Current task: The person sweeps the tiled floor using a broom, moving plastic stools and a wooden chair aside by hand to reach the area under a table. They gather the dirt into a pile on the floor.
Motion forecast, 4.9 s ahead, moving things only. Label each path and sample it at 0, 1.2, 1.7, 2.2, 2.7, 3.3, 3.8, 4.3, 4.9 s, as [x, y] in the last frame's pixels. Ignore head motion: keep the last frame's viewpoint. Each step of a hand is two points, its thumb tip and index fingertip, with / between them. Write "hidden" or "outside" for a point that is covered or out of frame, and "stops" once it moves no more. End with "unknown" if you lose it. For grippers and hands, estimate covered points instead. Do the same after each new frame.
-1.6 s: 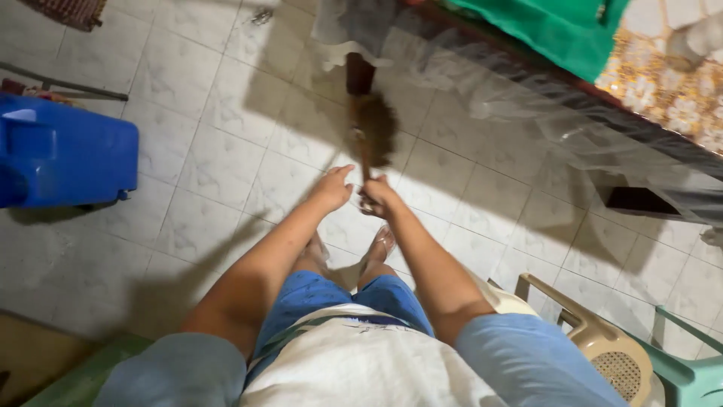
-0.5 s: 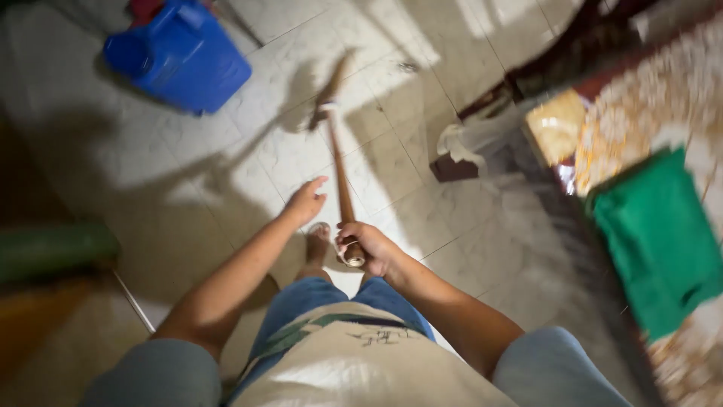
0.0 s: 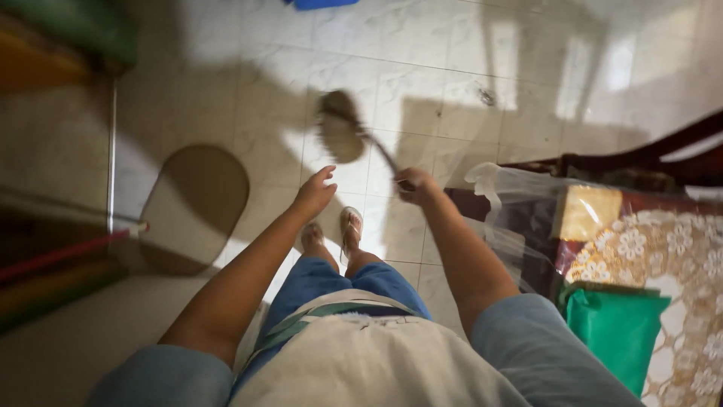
wooden-handled grass broom: [368, 138] [258, 232] [170, 312] [194, 264] [231, 226] [281, 198] [211, 246] [214, 221] [277, 192]
left hand: [335, 188]/[334, 169] [252, 301]/[243, 290] [224, 305]/[223, 295] [225, 305]/[223, 295] [234, 291]/[231, 280] [246, 285]/[243, 272] [246, 275]/[245, 263] [227, 305]/[228, 295] [242, 279]/[243, 268]
right hand: [398, 177]/[400, 178] [300, 256]/[305, 255] [245, 312]/[247, 311] [252, 310]/[252, 309] [266, 270]/[267, 272] [313, 221]/[313, 223] [277, 285]/[277, 278] [248, 292]/[248, 286] [291, 227]/[291, 229]

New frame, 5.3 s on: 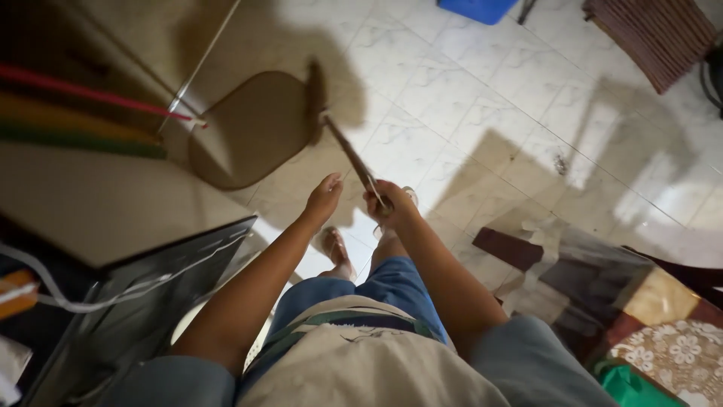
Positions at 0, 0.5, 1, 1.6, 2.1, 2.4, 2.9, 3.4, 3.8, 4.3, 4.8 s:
wooden-handled grass broom: [332, 129] [520, 99] [501, 116] [494, 132] [505, 209] [477, 198] [249, 249] [265, 280] [284, 283] [303, 257] [316, 249]
left hand: [341, 183]/[339, 174] [430, 143]/[427, 136] [481, 146]/[478, 140] [426, 173]/[426, 168] [413, 187]/[412, 178] [384, 244]/[383, 230] [301, 317]/[297, 303] [275, 347]/[274, 332] [275, 348]/[274, 332] [287, 340]/[286, 324] [311, 325]/[312, 309]
right hand: [374, 183]/[373, 184] [509, 138]/[509, 143] [525, 189]/[524, 192] [472, 207]/[480, 203] [508, 241]/[504, 240] [451, 264]/[449, 264] [319, 265]/[321, 268] [313, 338]/[316, 335] [297, 341]/[298, 347] [346, 277]/[347, 280] [352, 321]/[362, 300]

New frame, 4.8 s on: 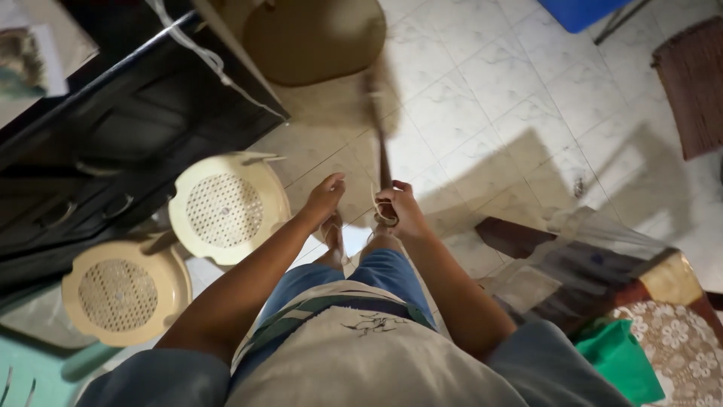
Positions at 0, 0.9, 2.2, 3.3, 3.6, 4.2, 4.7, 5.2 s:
wooden-handled grass broom: [376, 115] [491, 76] [561, 71] outside outside outside outside outside
left hand: [343, 185]/[343, 178] [452, 139]/[447, 132] [517, 56]/[512, 54] outside [710, 9]/[712, 17] outside outside outside
right hand: [382, 198]/[394, 187] [487, 153]/[491, 155] [545, 114]/[553, 126] outside/[721, 3] outside outside outside outside

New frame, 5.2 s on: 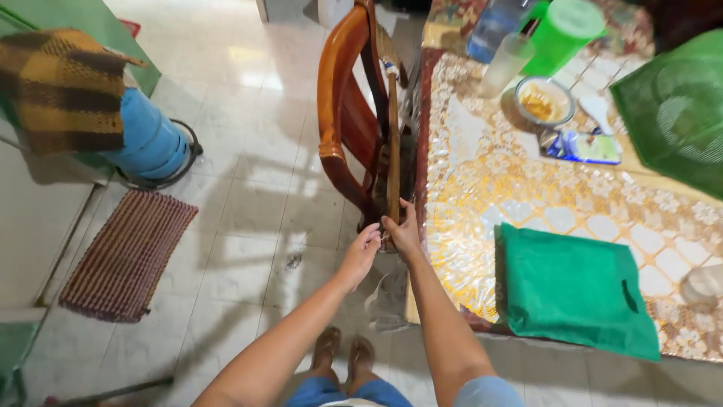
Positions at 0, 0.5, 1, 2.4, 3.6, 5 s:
wooden-handled grass broom: [393, 107] [394, 138] [388, 171] hidden hidden hidden
cream plastic stool: hidden outside outside outside outside [554, 344]
left hand: [378, 239]/[379, 226] [369, 271]/[369, 263] [370, 273]/[371, 266] outside outside [521, 337]/[506, 331]
right hand: [384, 217]/[398, 199] [379, 250]/[395, 234] [374, 273]/[387, 267] outside outside [588, 353]/[598, 349]

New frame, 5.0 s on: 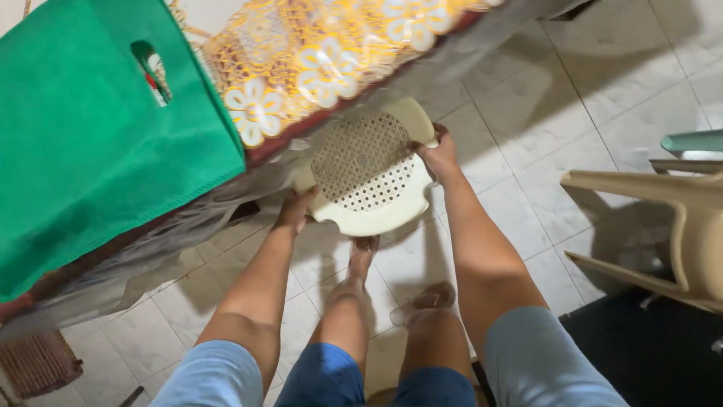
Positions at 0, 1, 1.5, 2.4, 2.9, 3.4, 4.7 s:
cream plastic stool: [363, 164] [358, 148] [365, 155] [365, 155] [365, 155] [365, 155] hidden
tan plastic stool: [695, 232] [695, 232] [719, 239] [708, 145] [572, 45] [522, 30] outside
left hand: [314, 188]/[314, 185] [354, 186]/[360, 157] [688, 243]/outside [651, 157]/[623, 166] [506, 91]/[495, 102] [453, 84]/[430, 76] outside
right hand: [407, 143]/[427, 123] [462, 182]/[463, 160] outside outside [635, 89]/[624, 103] [542, 49]/[538, 65] outside

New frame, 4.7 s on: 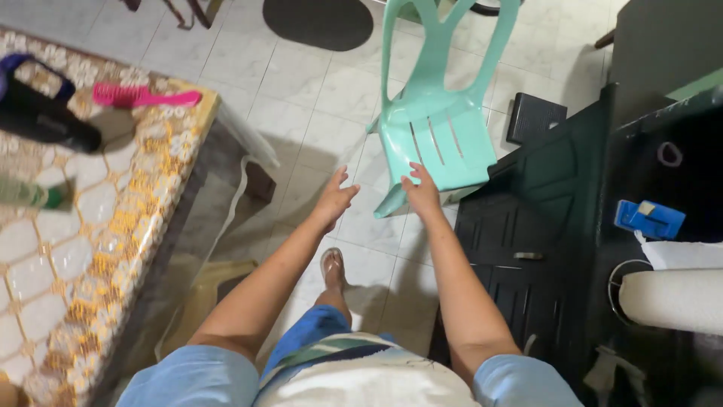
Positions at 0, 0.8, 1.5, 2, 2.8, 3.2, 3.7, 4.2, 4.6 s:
mint green plastic chair: [435, 124] [451, 81] [430, 48] outside outside outside [73, 5] [73, 27] [67, 29]
left hand: [356, 190]/[342, 172] [405, 37]/[390, 30] [328, 16]/[322, 30] outside outside outside [132, 16]/[104, 5] [130, 34]/[99, 26] [120, 43]/[89, 33]
right hand: [403, 184]/[410, 168] [486, 11]/outside outside outside outside outside outside [74, 11]/[85, 23] [68, 23]/[84, 35]

